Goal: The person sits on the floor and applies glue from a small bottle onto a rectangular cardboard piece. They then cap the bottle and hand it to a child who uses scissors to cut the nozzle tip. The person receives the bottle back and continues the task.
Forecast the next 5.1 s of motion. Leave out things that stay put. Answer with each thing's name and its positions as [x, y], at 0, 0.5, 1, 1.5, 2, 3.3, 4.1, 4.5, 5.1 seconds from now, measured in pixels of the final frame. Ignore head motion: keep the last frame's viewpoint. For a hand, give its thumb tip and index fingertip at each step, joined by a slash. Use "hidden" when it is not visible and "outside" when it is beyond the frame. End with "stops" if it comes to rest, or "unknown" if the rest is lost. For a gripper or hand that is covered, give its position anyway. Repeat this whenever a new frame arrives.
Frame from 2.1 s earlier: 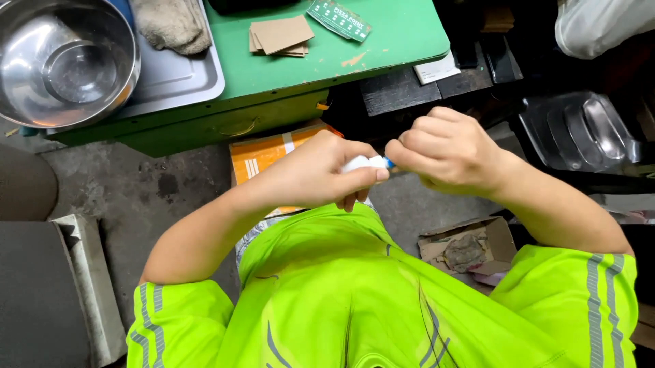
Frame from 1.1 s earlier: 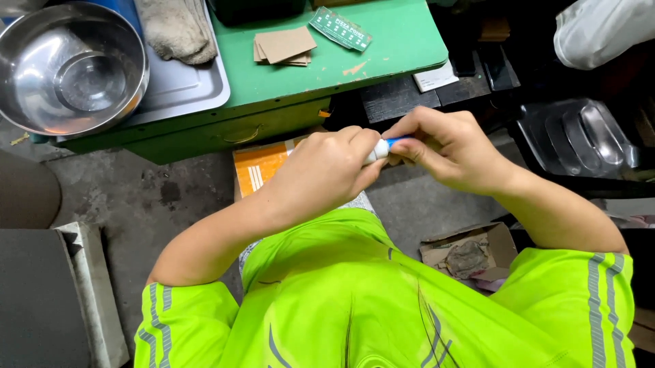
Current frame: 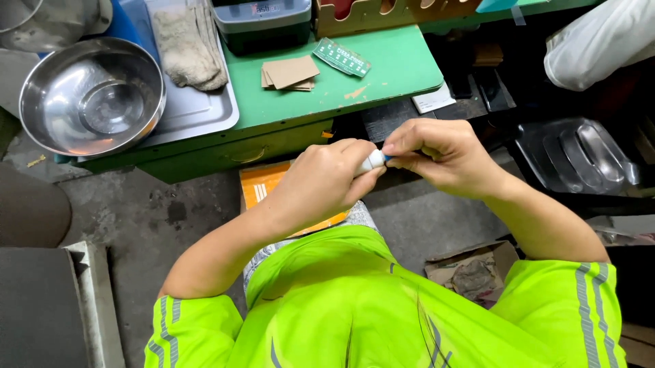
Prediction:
small white glue bottle with blue cap: [372, 160] [370, 162] [372, 159] [379, 158] [366, 174] [366, 240] [328, 118] [329, 118] [323, 126]
left hand: [378, 172]/[372, 155] [380, 174]/[378, 162] [376, 171]/[371, 151] [375, 167]/[365, 153] [374, 189]/[376, 178] [371, 258]/[356, 244] [341, 128]/[355, 118] [330, 133]/[332, 132] [336, 131]/[345, 127]
right hand: [389, 157]/[387, 154] [385, 157]/[386, 160] [389, 153]/[386, 150] [384, 161]/[385, 150] [397, 168]/[382, 174] [382, 252]/[399, 238] [352, 104]/[326, 103] [334, 112]/[314, 126] [339, 127]/[329, 132]

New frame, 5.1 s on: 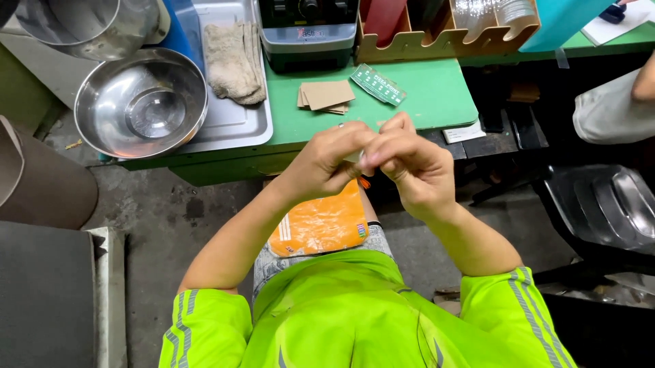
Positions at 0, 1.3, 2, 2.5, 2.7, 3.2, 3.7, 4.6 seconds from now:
small white glue bottle with blue cap: [362, 159] [377, 169] [386, 178] [384, 180] [396, 179] [423, 132] [416, 100] [427, 135]
left hand: [374, 165]/[383, 161] [387, 181]/[394, 154] [392, 194]/[402, 167] [394, 197]/[401, 171] [399, 192]/[408, 173] [435, 144]/[435, 133] [426, 102]/[421, 103] [436, 140]/[436, 132]
right hand: [381, 164]/[369, 167] [396, 166]/[402, 178] [396, 175]/[416, 189] [399, 182]/[407, 190] [411, 183]/[420, 183] [491, 172]/[497, 170] [493, 186]/[498, 187] [495, 166]/[500, 163]

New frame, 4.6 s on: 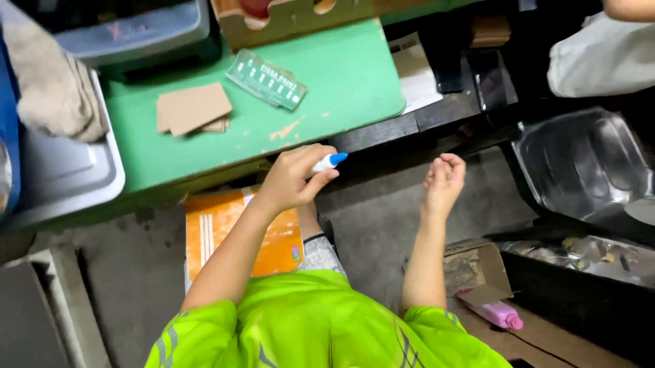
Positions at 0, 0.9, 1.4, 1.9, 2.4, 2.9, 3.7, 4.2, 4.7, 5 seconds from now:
small white glue bottle with blue cap: [325, 164] [330, 116] [337, 117] [336, 117] [333, 114] [332, 109] [333, 114] [335, 115] [337, 116] [335, 124]
left hand: [336, 171]/[338, 156] [341, 122]/[343, 122] [348, 121]/[351, 123] [346, 121]/[348, 124] [343, 119]/[344, 123] [343, 114]/[345, 117] [344, 118]/[347, 120] [347, 120]/[350, 123] [348, 122]/[354, 123] [347, 129]/[352, 128]
right hand: [439, 158]/[445, 155] outside outside outside outside/[646, 4] outside outside outside outside outside

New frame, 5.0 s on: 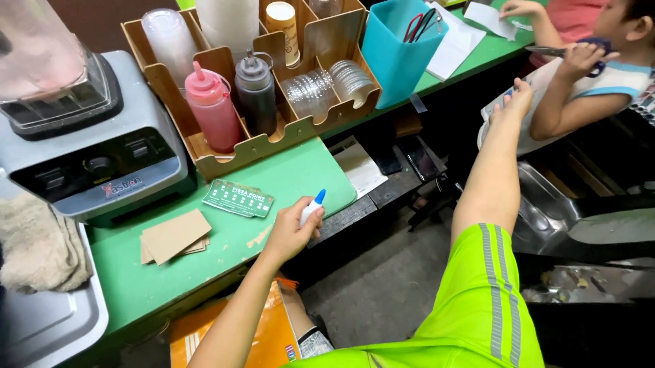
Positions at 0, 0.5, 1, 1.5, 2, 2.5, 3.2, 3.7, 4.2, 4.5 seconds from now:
small white glue bottle with blue cap: [311, 210] [308, 207] [313, 213] [267, 323] outside [187, 337] [167, 348] [181, 328] [186, 326] [187, 324]
orange notebook: [256, 333] [256, 333] [256, 333] [256, 333] [239, 343] [237, 356] [231, 366] [233, 359] [229, 364] [227, 365]
white pen with orange cap: [287, 283] [287, 283] [287, 283] [287, 283] [287, 283] [240, 306] [237, 315] [241, 302] [239, 307] [239, 309]
left hand: [322, 211]/[325, 210] [318, 208]/[319, 210] [322, 215]/[324, 219] [278, 330]/[278, 314] outside [192, 352]/[185, 342] [194, 353]/[181, 350] [204, 338]/[195, 332] [205, 337]/[199, 331] [207, 335]/[201, 328]
right hand: [517, 75]/[526, 90] [456, 164]/[455, 166] [368, 326]/[355, 330] [311, 285]/[311, 277] [205, 338]/[207, 317] [232, 352]/[220, 340] [254, 356]/[242, 351] [251, 331]/[240, 322] [229, 340]/[227, 302] [235, 341]/[233, 312]

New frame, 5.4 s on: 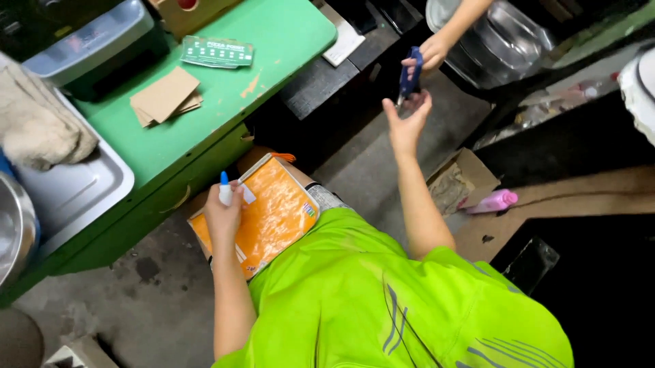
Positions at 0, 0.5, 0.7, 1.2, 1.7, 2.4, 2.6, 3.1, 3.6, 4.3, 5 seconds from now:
small white glue bottle with blue cap: [225, 191] [264, 193] [293, 208] [273, 236] [284, 233] [284, 220] [270, 228] [277, 231] [278, 235] [284, 228] [287, 223]
scissors with navy blue handles: [407, 82] [392, 76] [373, 82] [350, 101] [316, 146] [323, 151] [364, 136] [407, 175] [404, 173] [403, 176] [395, 170]
left hand: [241, 191]/[236, 188] [274, 192]/[279, 179] [304, 210]/[304, 187] [297, 232]/[295, 221] [311, 224]/[306, 221] [318, 218]/[289, 202] [296, 228]/[281, 210] [305, 233]/[286, 217] [306, 236]/[286, 221] [312, 222]/[283, 215] [312, 215]/[291, 213]
right hand: [384, 100]/[425, 90] [396, 76]/[373, 86] [363, 100]/[346, 114] [352, 140]/[327, 171] [309, 181]/[260, 178] [353, 164]/[339, 126] [479, 186]/[411, 108] [584, 235]/[477, 162] [573, 239]/[467, 162] [573, 237]/[467, 167] [541, 208]/[447, 153]

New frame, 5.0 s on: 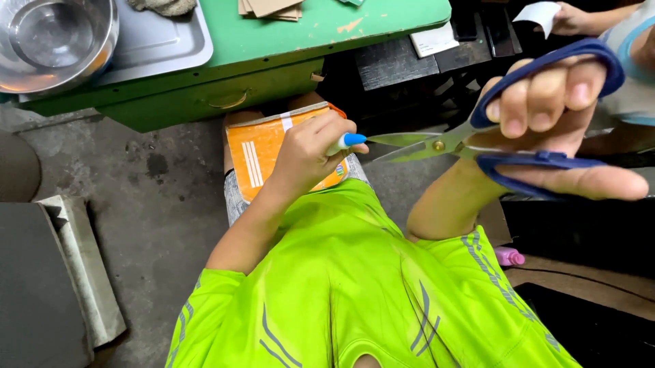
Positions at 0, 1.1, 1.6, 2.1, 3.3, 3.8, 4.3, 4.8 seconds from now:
small white glue bottle with blue cap: [343, 143] [331, 125] [330, 132] [321, 142] [329, 137] [332, 138] [331, 138] [321, 137]
scissors with navy blue handles: [466, 142] [448, 101] [426, 100] [454, 137] [442, 150] [439, 139] [439, 120] [429, 109]
left hand: [369, 147]/[352, 135] [362, 127]/[350, 126] [357, 132]/[350, 128] [352, 140]/[334, 137] [318, 119]/[329, 123] [344, 130]/[334, 126] [355, 137]/[340, 129] [350, 132]/[334, 129]
right hand: [641, 198]/[573, 106] [582, 96]/[537, 48] [535, 81]/[485, 51] [612, 166]/[560, 95] [586, 210]/[558, 116] [554, 166]/[542, 98] [558, 113]/[530, 64] [507, 86]/[526, 55]

